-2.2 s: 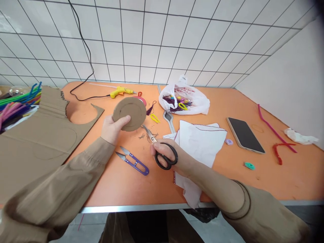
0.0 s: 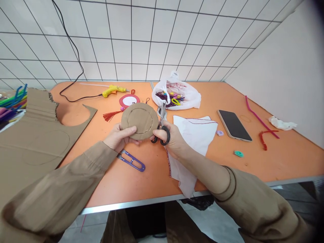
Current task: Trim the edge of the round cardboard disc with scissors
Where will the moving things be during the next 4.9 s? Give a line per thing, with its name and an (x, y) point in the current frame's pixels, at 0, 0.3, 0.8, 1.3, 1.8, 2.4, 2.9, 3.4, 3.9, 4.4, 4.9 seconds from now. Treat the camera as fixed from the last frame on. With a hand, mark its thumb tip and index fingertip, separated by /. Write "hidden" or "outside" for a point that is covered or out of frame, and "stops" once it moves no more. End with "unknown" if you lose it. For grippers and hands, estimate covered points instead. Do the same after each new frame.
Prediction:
round cardboard disc: (140, 122) (142, 123) (138, 116) (124, 107) (128, 107) (127, 107) (140, 120) (142, 122) (140, 122) stops
black-handled scissors: (162, 125) (164, 124) (167, 122) (153, 137) (152, 137) (150, 137) (171, 117) (164, 121) (162, 123) (160, 126) (159, 125)
left hand: (139, 127)/(142, 125) (138, 124)/(138, 128) (144, 129)/(144, 128) (135, 120)/(134, 118) (138, 122)/(136, 121) (138, 122)/(136, 121) (138, 133)/(141, 132) (139, 130)/(143, 126) (139, 128)/(141, 123) (135, 127)/(137, 120) (138, 128)/(141, 122)
right hand: (152, 131)/(153, 130) (152, 128)/(157, 128) (155, 123)/(158, 121) (157, 131)/(146, 145) (156, 128)/(144, 145) (159, 127)/(143, 146) (159, 118)/(161, 116) (152, 127)/(155, 125) (151, 129)/(153, 125) (150, 130)/(152, 129) (150, 130)/(152, 131)

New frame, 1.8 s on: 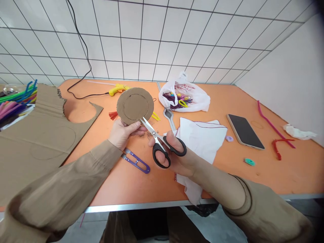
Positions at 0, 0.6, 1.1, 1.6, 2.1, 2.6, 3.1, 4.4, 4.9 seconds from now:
round cardboard disc: (135, 106) (134, 107) (147, 120) (149, 122) (147, 122) (145, 123) (146, 124) (135, 129) (135, 129)
black-handled scissors: (159, 139) (158, 138) (180, 119) (172, 123) (171, 125) (168, 127) (167, 127) (167, 124) (168, 124)
red round ornament with tassel: (136, 99) (136, 99) (136, 99) (136, 99) (136, 99) (136, 99) (136, 99) (136, 99) (141, 92)
left hand: (145, 122)/(142, 121) (145, 122)/(142, 121) (145, 134)/(148, 132) (146, 131)/(149, 126) (146, 128)/(147, 123) (141, 127)/(143, 120) (145, 129)/(148, 122) (129, 99)/(125, 97) (132, 96)/(133, 93)
right hand: (166, 130)/(151, 147) (168, 128)/(150, 147) (168, 120)/(169, 117) (160, 129)/(162, 126) (159, 130)/(160, 126) (157, 131)/(158, 130) (157, 131)/(159, 132) (158, 128)/(159, 126) (157, 126)/(158, 125)

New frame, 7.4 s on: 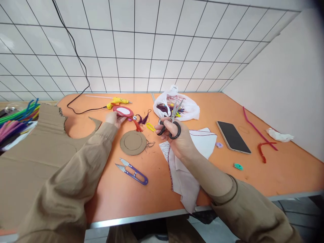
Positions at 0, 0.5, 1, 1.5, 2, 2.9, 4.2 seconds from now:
round cardboard disc: (133, 142) (133, 142) (135, 143) (135, 142) (145, 133) (143, 137) (147, 129)
black-handled scissors: (172, 121) (167, 126) (157, 133) (164, 128) (164, 130) (162, 132) (168, 129)
left hand: (120, 108)/(122, 105) (122, 122)/(123, 119) (132, 136)/(129, 130) (134, 131)/(126, 129) (144, 137)/(144, 132) (144, 140)/(144, 132) (141, 144)/(145, 140)
right hand: (164, 120)/(163, 120) (157, 126)/(159, 127) (147, 136)/(151, 134) (153, 131)/(156, 127) (154, 132)/(157, 130) (151, 137)/(152, 132) (158, 130)/(161, 131)

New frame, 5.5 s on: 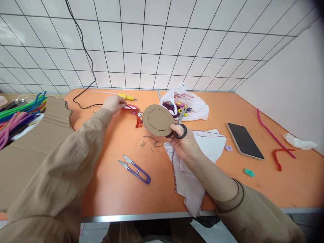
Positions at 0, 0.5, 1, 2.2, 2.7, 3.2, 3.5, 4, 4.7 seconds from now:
round cardboard disc: (158, 121) (157, 121) (156, 122) (154, 124) (148, 129) (132, 122) (134, 121) stops
black-handled scissors: (179, 125) (178, 125) (177, 125) (175, 126) (173, 129) (165, 143) (160, 151) stops
left hand: (124, 106)/(126, 106) (125, 111)/(118, 104) (129, 107)/(122, 102) (125, 103)/(121, 100) (151, 132)/(151, 125) (138, 125)/(133, 123) (139, 126)/(135, 123) (142, 130)/(138, 127) (142, 130)/(137, 124)
right hand: (169, 124)/(172, 124) (168, 125)/(170, 125) (168, 125)/(169, 126) (166, 126)/(168, 126) (160, 128)/(164, 129) (167, 137)/(157, 151) (165, 141)/(152, 159) (164, 141)/(154, 157) (164, 144)/(150, 160)

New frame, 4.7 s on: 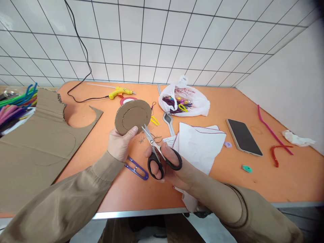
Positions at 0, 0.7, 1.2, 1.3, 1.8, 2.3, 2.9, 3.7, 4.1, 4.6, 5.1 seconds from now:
left hand: (140, 126)/(135, 120) (140, 127)/(134, 119) (139, 127)/(132, 118) (140, 127)/(132, 117) (138, 126)/(132, 119) (138, 127)/(132, 119) (136, 123)/(129, 117) (138, 126)/(132, 120) (138, 127)/(133, 120) (140, 127)/(134, 120) (136, 123)/(129, 119)

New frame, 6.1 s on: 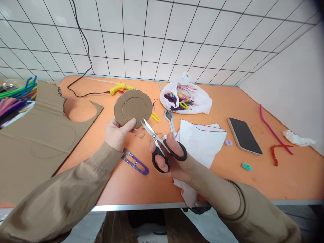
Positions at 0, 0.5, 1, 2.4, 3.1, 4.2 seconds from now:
right hand: (168, 131)/(152, 152) (168, 131)/(149, 150) (167, 131)/(152, 153) (148, 155)/(149, 158) (167, 129)/(151, 149) (169, 130)/(152, 149)

